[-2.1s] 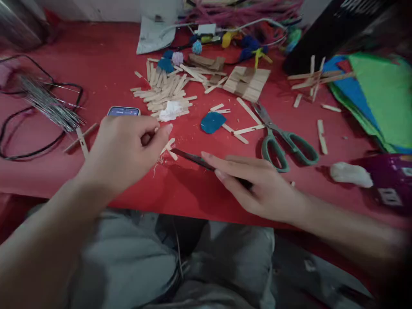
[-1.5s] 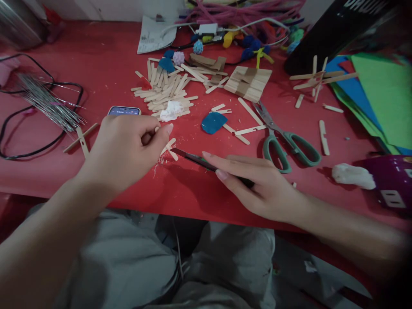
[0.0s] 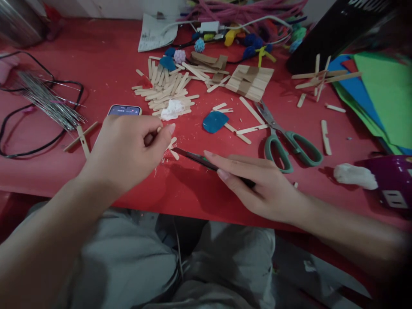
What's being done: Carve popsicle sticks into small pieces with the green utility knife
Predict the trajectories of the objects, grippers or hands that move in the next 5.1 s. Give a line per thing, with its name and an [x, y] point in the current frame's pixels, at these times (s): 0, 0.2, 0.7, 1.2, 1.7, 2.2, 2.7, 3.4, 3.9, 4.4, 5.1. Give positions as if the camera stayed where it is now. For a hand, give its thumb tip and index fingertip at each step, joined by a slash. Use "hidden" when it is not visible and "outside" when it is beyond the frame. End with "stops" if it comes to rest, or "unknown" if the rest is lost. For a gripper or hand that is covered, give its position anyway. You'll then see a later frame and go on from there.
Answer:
left hand: [171, 129]/[146, 152] [172, 131]/[145, 153] [166, 129]/[138, 151] [171, 131]/[145, 153] [172, 130]/[146, 153] [168, 132]/[143, 154] [168, 131]/[142, 153] [169, 131]/[144, 154] [161, 131]/[137, 148] [165, 132]/[140, 150] [163, 132]/[140, 153]

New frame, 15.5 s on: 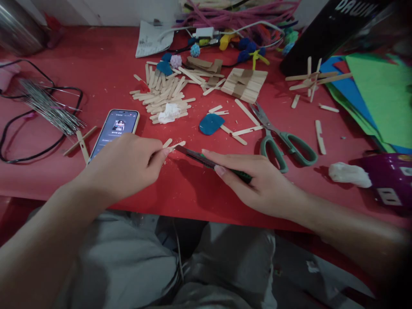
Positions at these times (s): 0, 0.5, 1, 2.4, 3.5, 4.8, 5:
left hand: [164, 153]/[153, 168] [166, 152]/[153, 169] [166, 153]/[153, 170] [163, 153]/[151, 167] [164, 143]/[148, 161] [165, 151]/[155, 165] [166, 152]/[156, 167]

